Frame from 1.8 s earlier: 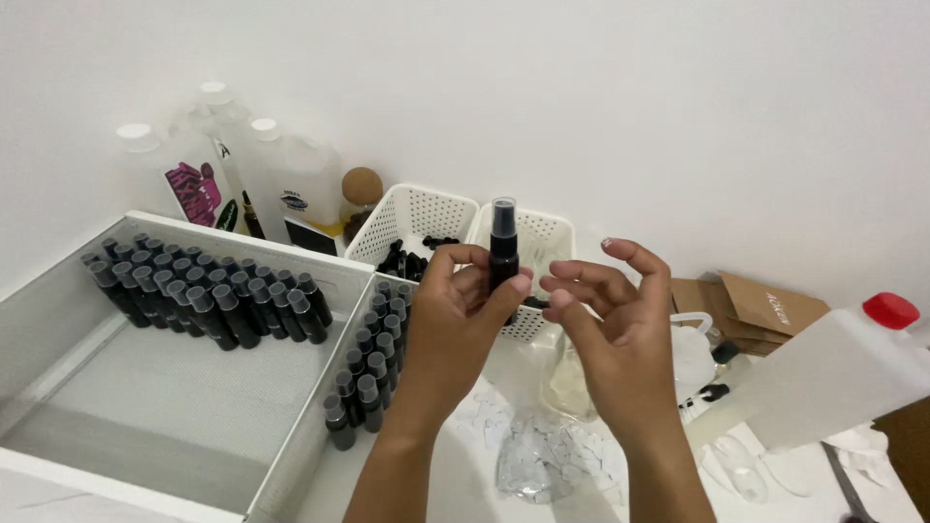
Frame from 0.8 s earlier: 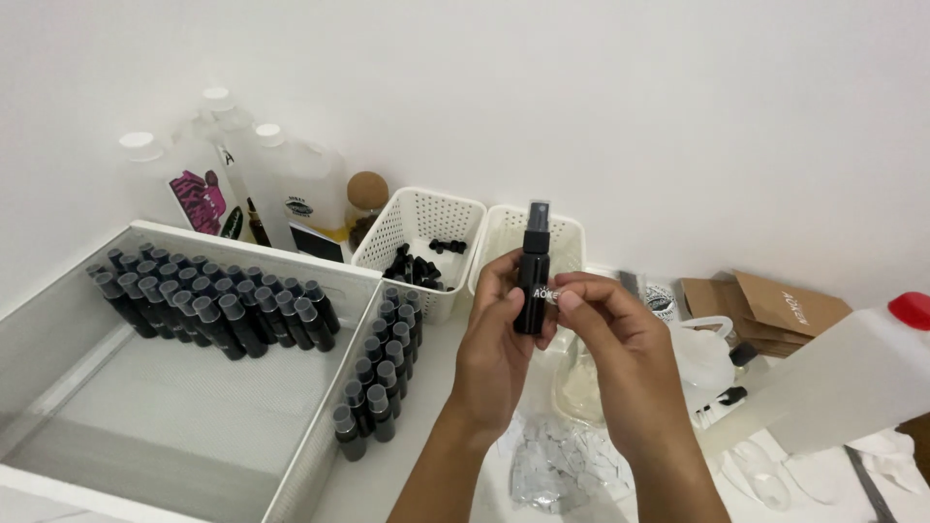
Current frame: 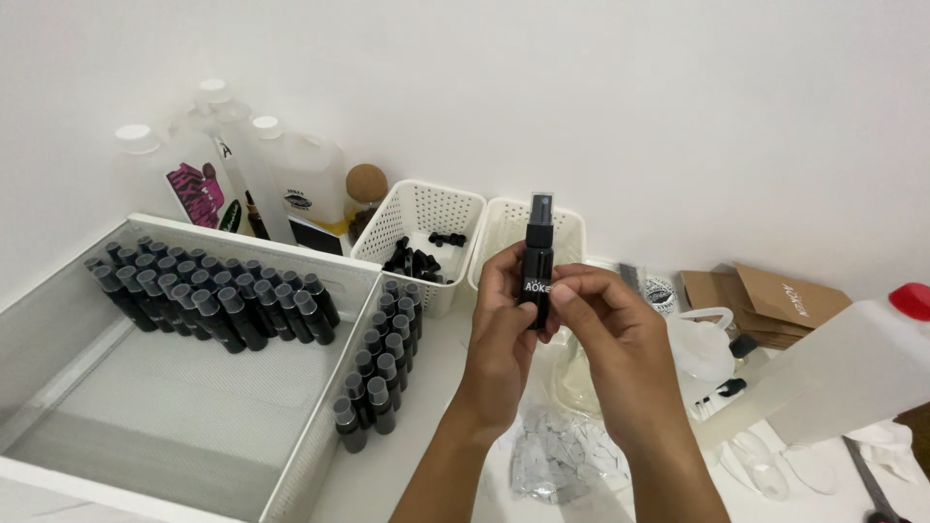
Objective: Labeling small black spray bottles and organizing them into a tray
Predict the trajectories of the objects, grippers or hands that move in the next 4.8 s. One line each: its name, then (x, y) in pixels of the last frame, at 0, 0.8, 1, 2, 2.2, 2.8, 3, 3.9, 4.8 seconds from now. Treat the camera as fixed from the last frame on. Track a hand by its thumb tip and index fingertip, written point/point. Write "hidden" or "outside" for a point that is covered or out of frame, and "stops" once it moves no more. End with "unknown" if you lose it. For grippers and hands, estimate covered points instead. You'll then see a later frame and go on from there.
black spray bottle: (536, 264) (537, 263) (537, 263) (538, 264) (537, 264) (534, 262) (544, 263) (578, 271) (576, 271)
clear label with white lettering: (538, 286) (537, 289) (537, 289) (535, 291) (535, 291) (534, 290) (537, 291) (559, 306) (551, 307)
left hand: (531, 306)/(535, 251) (525, 292)/(535, 252) (525, 292)/(535, 251) (523, 290)/(532, 251) (523, 288)/(531, 252) (518, 287)/(528, 250) (528, 290)/(537, 254) (546, 291)/(574, 257) (534, 285)/(559, 246)
right hand: (557, 292)/(554, 299) (556, 292)/(551, 300) (556, 292)/(553, 299) (555, 295)/(547, 299) (554, 294)/(549, 302) (574, 282)/(556, 290) (551, 291)/(558, 286) (573, 301)/(576, 308) (573, 297)/(567, 314)

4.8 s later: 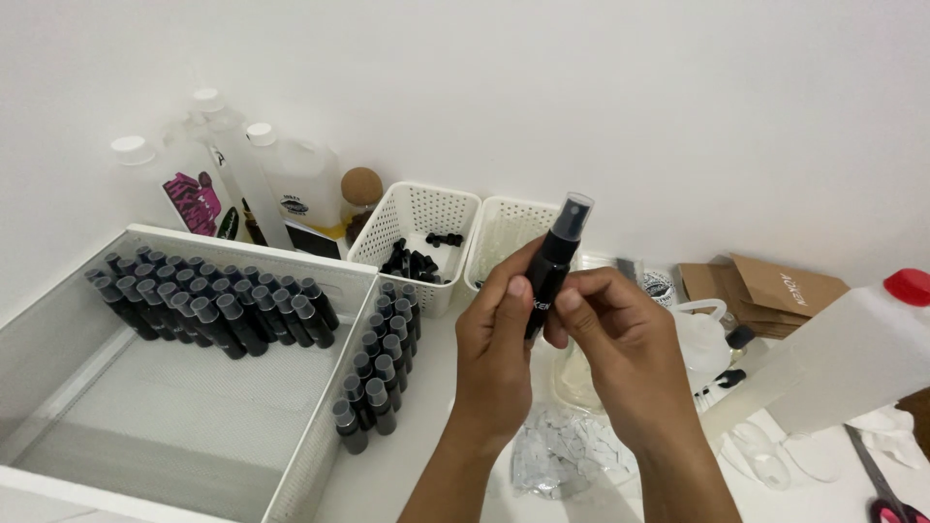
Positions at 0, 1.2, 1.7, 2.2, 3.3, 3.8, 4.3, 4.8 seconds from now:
black spray bottle: (552, 266) (555, 267) (545, 290) (320, 321) (261, 339) stops
left hand: (522, 282)/(547, 242) (511, 275)/(552, 248) (570, 298)/(552, 257) (341, 318)/(325, 299) (242, 323)/(246, 307) (479, 416)/(478, 399) (503, 442)/(512, 432) (520, 469)/(521, 446)
right hand: (562, 292)/(557, 310) (556, 293)/(550, 304) (561, 311)/(561, 301) (590, 319)/(581, 292) (602, 340)/(590, 312) (608, 341)/(584, 363) (613, 417)/(609, 420) (606, 461)/(605, 458)

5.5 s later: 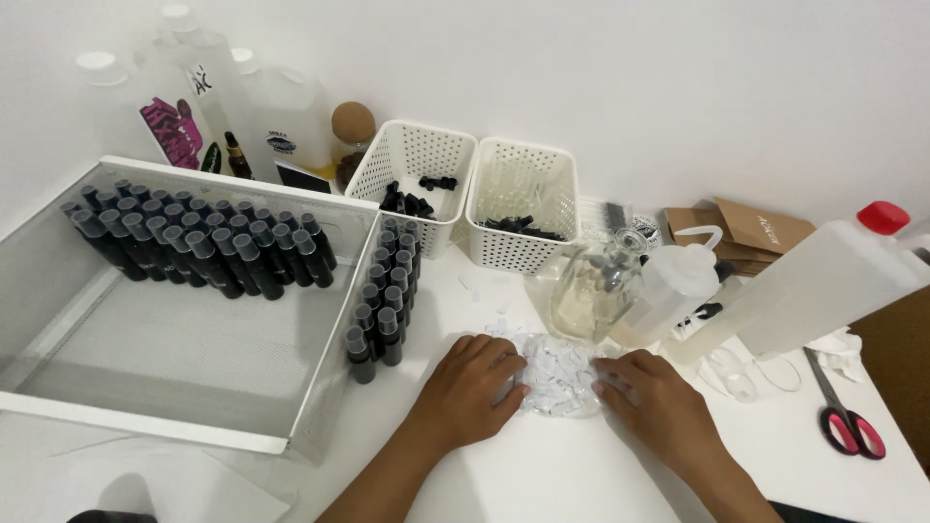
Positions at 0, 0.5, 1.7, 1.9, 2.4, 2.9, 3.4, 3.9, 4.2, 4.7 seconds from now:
clear label with white lettering: hidden hidden (605, 380) (607, 375) (597, 324) (565, 224) (563, 214) (594, 207) (582, 218) (573, 224)
small white label backing paper: hidden hidden (605, 380) (607, 375) (597, 324) (565, 224) (563, 214) (594, 207) (582, 218) (573, 224)
left hand: (523, 388)/(521, 371) (524, 388)/(522, 370) (521, 388)/(518, 372) (524, 386)/(522, 367) (511, 342)/(524, 326) (558, 221)/(564, 216) (549, 211)/(549, 205) (583, 230)/(595, 211) (571, 230)/(585, 210) (564, 232)/(576, 223)
right hand: (601, 388)/(595, 367) (600, 388)/(597, 370) (610, 391)/(610, 387) (619, 380)/(614, 373) (607, 331)/(601, 322) (576, 235)/(573, 221) (574, 226)/(569, 223) (600, 219)/(588, 221) (590, 226)/(582, 221) (581, 226)/(577, 231)

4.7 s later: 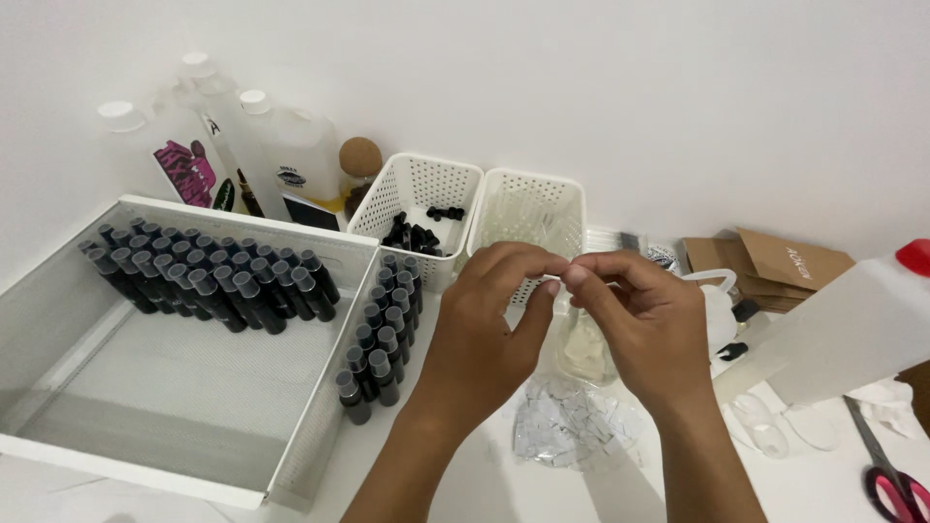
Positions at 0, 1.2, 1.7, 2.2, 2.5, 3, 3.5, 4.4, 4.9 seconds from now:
clear label with white lettering: (564, 272) (556, 270) (554, 268) (554, 269) (555, 269) (557, 268) (548, 273) (533, 275) (482, 258)
small white label backing paper: (564, 272) (556, 270) (554, 268) (554, 269) (555, 269) (557, 268) (548, 273) (540, 283) (548, 345)
left hand: (550, 282)/(564, 273) (532, 288)/(551, 273) (537, 286)/(553, 274) (537, 286)/(554, 271) (536, 285)/(553, 271) (537, 286)/(554, 275) (541, 280)/(548, 268) (522, 272)/(526, 258) (471, 252)/(476, 239)
right hand: (574, 272)/(571, 277) (563, 277)/(552, 278) (562, 275)/(555, 274) (562, 275)/(556, 273) (561, 274)/(555, 274) (564, 275)/(556, 276) (557, 281)/(553, 274) (555, 291)/(556, 288) (529, 347)/(526, 351)

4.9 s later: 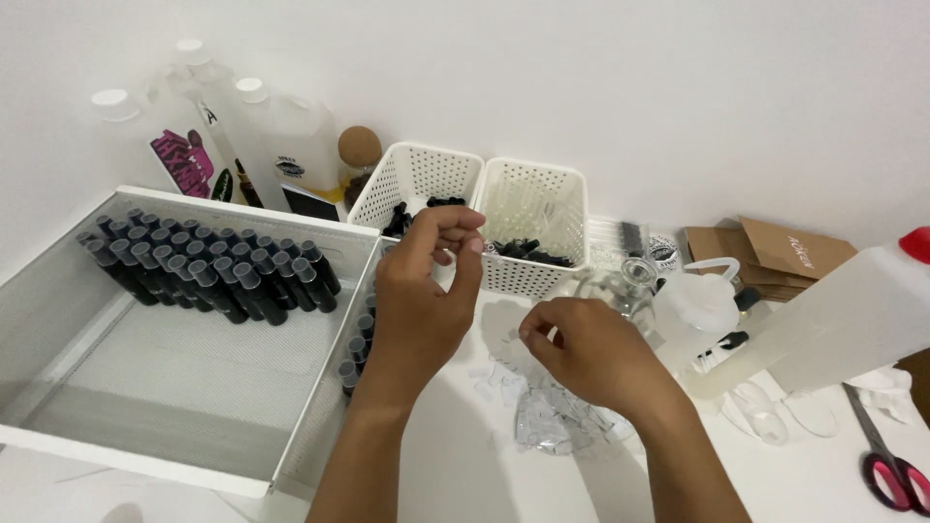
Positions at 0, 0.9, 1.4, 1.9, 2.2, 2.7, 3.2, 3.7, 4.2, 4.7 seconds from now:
black spray bottle: (349, 379) (349, 379) (349, 379) (354, 393) (359, 396) (517, 302) (557, 262) (530, 203) (516, 215) (523, 207)
clear label with white lettering: (485, 247) (529, 262) (538, 268) (614, 235) (626, 232) (567, 222) (599, 204) (619, 203) (550, 248) (536, 231)
left hand: (474, 241)/(479, 227) (514, 256)/(522, 237) (520, 266)/(522, 232) (360, 384)/(341, 368) (310, 367)/(332, 366) (467, 250)/(466, 239) (519, 214)/(511, 178) (527, 244)/(541, 204) (509, 243)/(536, 226) (523, 243)/(556, 238)
right hand: (532, 336)/(529, 341) (556, 277)/(523, 297) (561, 273)/(542, 278) (626, 246)/(617, 244) (642, 243)/(628, 239) (534, 319)/(559, 231) (559, 282)/(596, 212) (610, 235)/(619, 208) (568, 248)/(554, 249) (554, 231)/(544, 244)

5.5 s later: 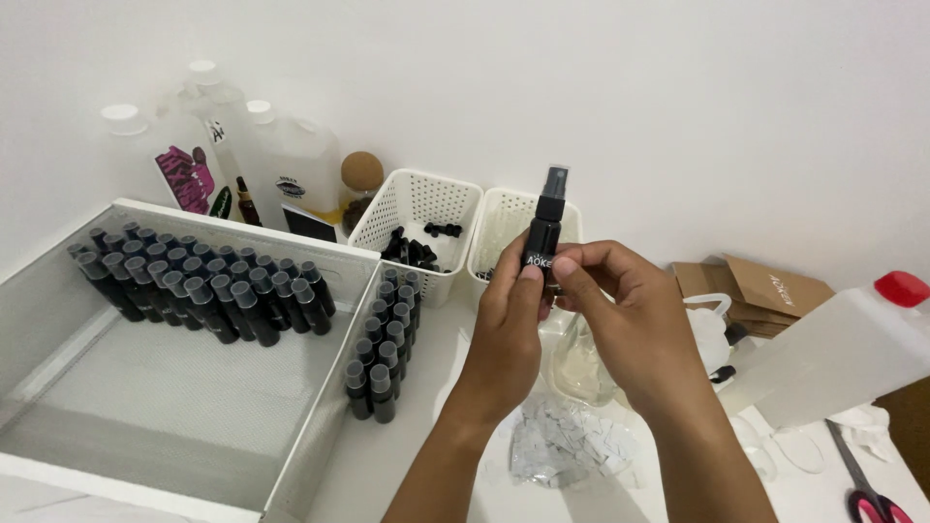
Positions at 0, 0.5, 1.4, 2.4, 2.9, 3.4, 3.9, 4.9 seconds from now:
black spray bottle: (543, 237) (543, 234) (541, 235) (525, 223) (544, 232) (573, 238) (571, 240) (583, 244)
clear label with white lettering: (539, 261) (537, 260) (536, 261) (526, 259) (537, 269) (568, 273) (569, 276) (572, 282)
left hand: (533, 267)/(559, 232) (531, 264)/(557, 230) (528, 262)/(554, 230) (510, 258)/(536, 223) (523, 260)/(551, 225) (558, 274)/(571, 228) (564, 269)/(572, 237) (554, 266)/(580, 246)
right hand: (560, 261)/(552, 273) (557, 260)/(551, 274) (554, 263)/(547, 277) (580, 248)/(551, 247) (560, 271)/(564, 268) (581, 269)/(582, 264) (584, 273)/(586, 276) (592, 271)/(600, 287)

